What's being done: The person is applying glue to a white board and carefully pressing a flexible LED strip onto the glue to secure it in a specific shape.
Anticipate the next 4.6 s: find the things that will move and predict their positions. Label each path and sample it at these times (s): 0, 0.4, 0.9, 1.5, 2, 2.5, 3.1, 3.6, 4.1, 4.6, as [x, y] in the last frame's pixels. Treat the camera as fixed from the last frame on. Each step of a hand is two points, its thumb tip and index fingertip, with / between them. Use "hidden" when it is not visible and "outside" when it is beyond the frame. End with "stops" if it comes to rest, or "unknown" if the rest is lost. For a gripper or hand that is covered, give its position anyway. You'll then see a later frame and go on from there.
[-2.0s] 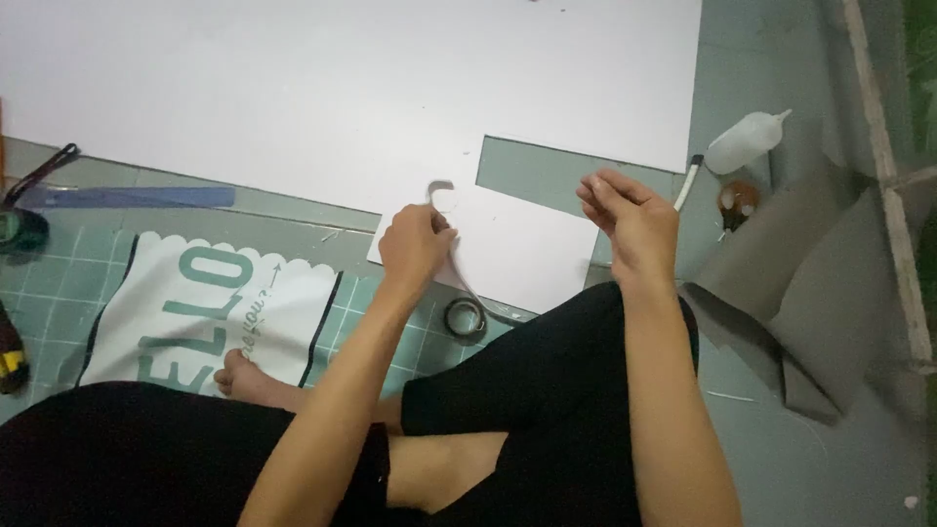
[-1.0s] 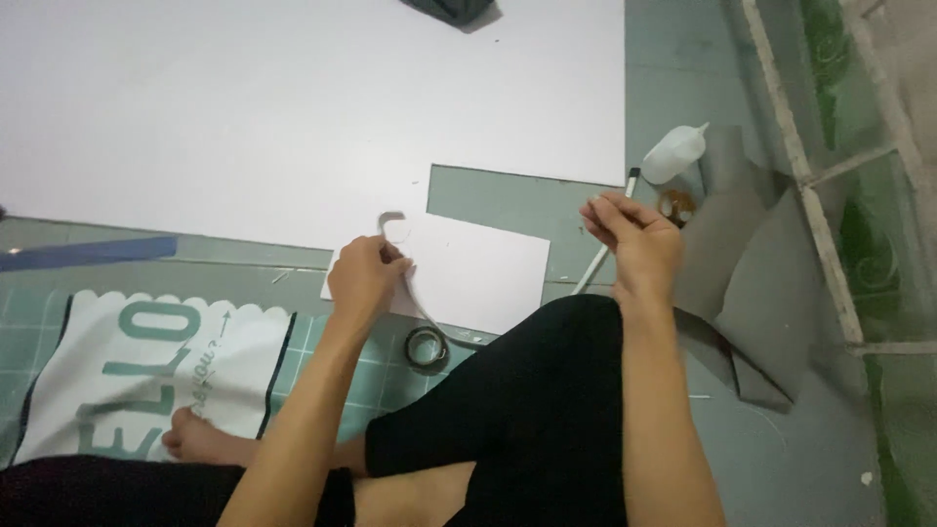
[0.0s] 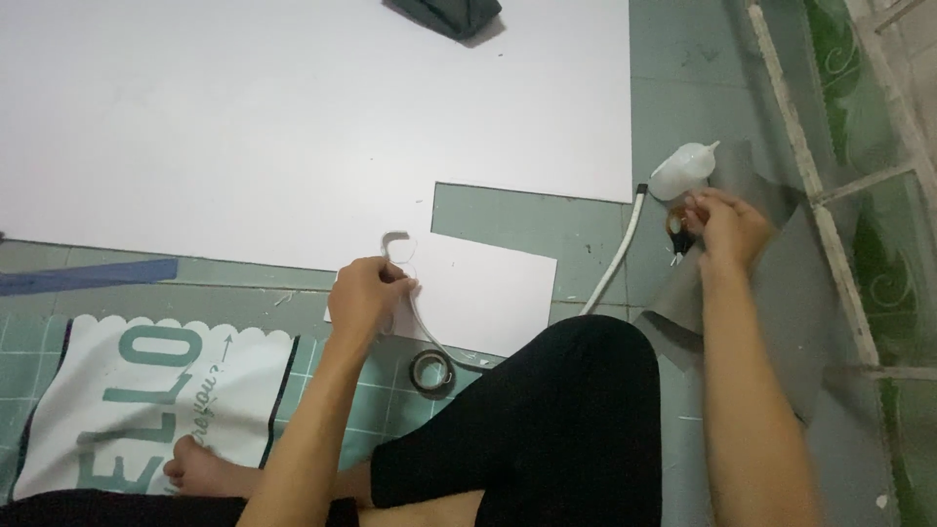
translucent white glue bottle: [682, 171] [686, 173] [617, 165] [465, 264] [461, 280] stops
left hand: [409, 288]/[401, 280] [407, 288]/[402, 280] [400, 290]/[400, 282] [393, 283]/[390, 271] stops
right hand: [700, 199]/[704, 194] [659, 188]/[718, 178] [601, 179]/[630, 149] [474, 284]/[476, 231] [476, 296]/[464, 248] [471, 299]/[456, 257] stops

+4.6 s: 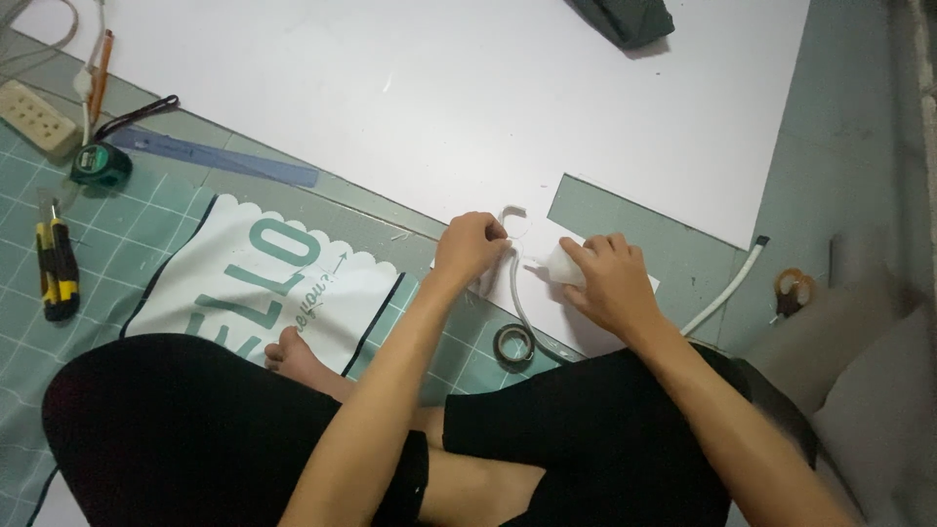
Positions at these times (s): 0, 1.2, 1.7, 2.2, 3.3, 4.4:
translucent white glue bottle: [565, 266] [575, 250] [586, 241] [713, 237] [717, 248] [717, 248]
small white rectangular board: [549, 285] [549, 285] [549, 285] [549, 285] [543, 266] [537, 260]
left hand: [502, 245]/[502, 239] [502, 247]/[500, 240] [501, 248]/[500, 240] [504, 256]/[477, 201] [498, 255]/[494, 210] [492, 240]/[490, 204]
right hand: [570, 286]/[563, 243] [569, 270]/[584, 229] [574, 260]/[596, 221] [691, 233]/[740, 229] [642, 259]/[646, 270] [647, 257]/[649, 273]

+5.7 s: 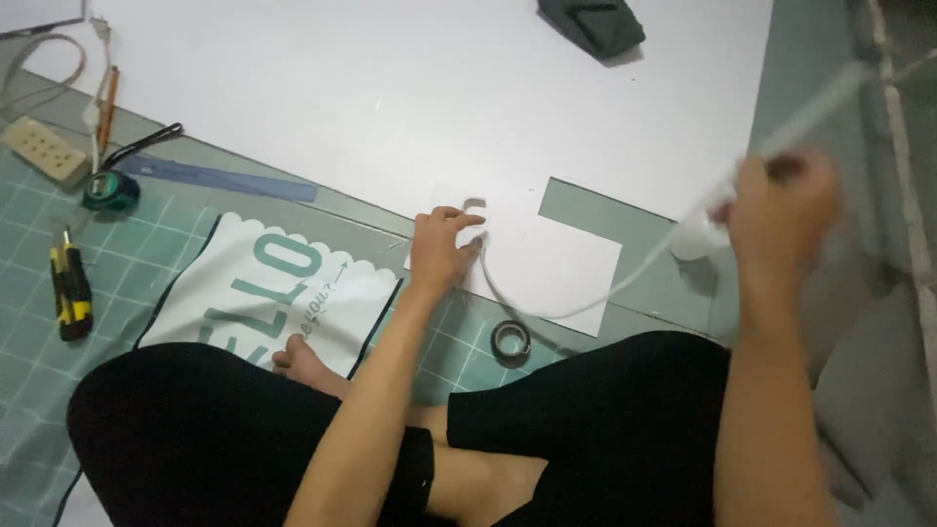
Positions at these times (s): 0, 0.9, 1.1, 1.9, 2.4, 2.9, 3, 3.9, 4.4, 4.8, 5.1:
white flexible LED strip: [571, 312] [580, 256] [572, 269] [551, 210] [542, 202] [520, 180] [518, 175] stops
right hand: [755, 161]/[770, 156] [511, 259]/[512, 256] [497, 265]/[499, 269] [504, 240]/[492, 244] [499, 258]/[491, 246] [503, 242]/[491, 230] [500, 241]/[488, 229] [497, 250]/[484, 238] [493, 244]/[484, 235] stops

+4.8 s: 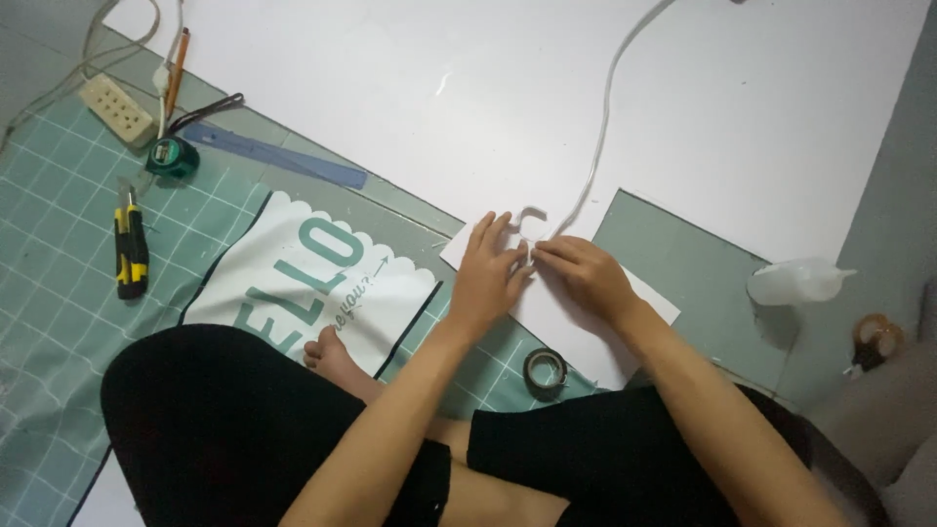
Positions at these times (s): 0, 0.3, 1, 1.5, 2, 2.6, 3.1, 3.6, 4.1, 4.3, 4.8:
left hand: [531, 272]/[525, 249] [527, 268]/[527, 254] [524, 250]/[525, 255] [520, 256]/[530, 259] [524, 259]/[530, 253] [524, 268]/[521, 237] [523, 271]/[524, 235] [526, 268]/[526, 235] [531, 263]/[533, 251] [523, 259]/[526, 263] [532, 261]/[537, 265]
right hand: [544, 261]/[535, 252] [542, 260]/[534, 253] [546, 258]/[543, 246] [551, 261]/[550, 227] stops

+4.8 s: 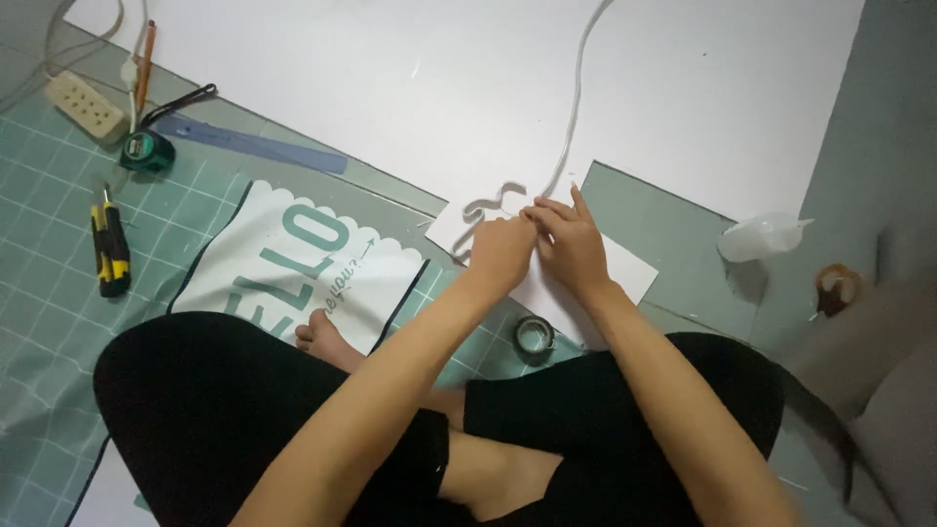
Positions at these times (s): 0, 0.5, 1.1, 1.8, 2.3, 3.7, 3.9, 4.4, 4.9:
left hand: [514, 238]/[519, 241] [482, 238]/[487, 236] [507, 226]/[513, 221] [510, 242]/[518, 225] [489, 235]/[489, 218] [492, 238]/[498, 223] [510, 239]/[494, 224] stops

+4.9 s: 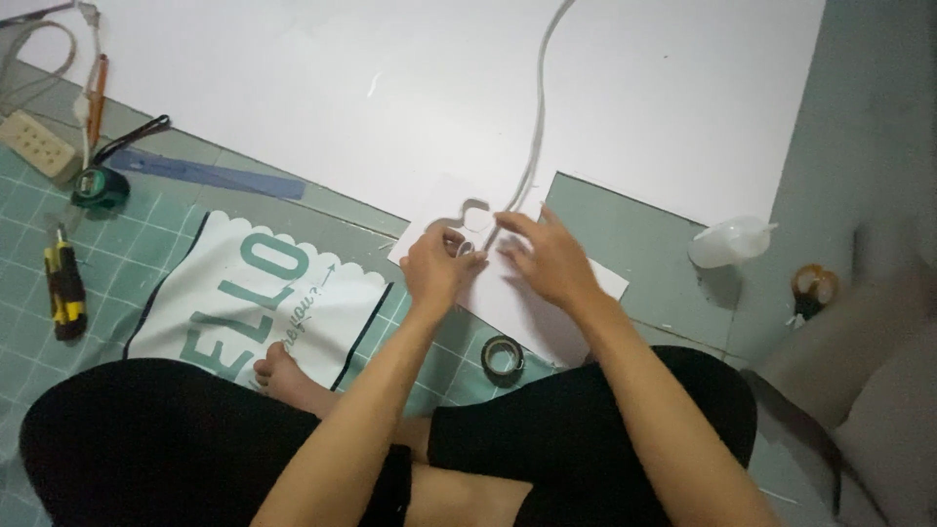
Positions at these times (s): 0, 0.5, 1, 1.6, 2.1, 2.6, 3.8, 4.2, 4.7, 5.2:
translucent white glue bottle: [729, 243] [729, 243] [729, 243] [729, 243] [746, 242] [635, 227] [533, 255] stops
right hand: [510, 250]/[498, 218] [828, 284]/[832, 286] [750, 278]/[806, 244] [748, 274]/[815, 241] [721, 263]/[766, 236] [628, 256]/[644, 198] [539, 277]/[536, 227] stops

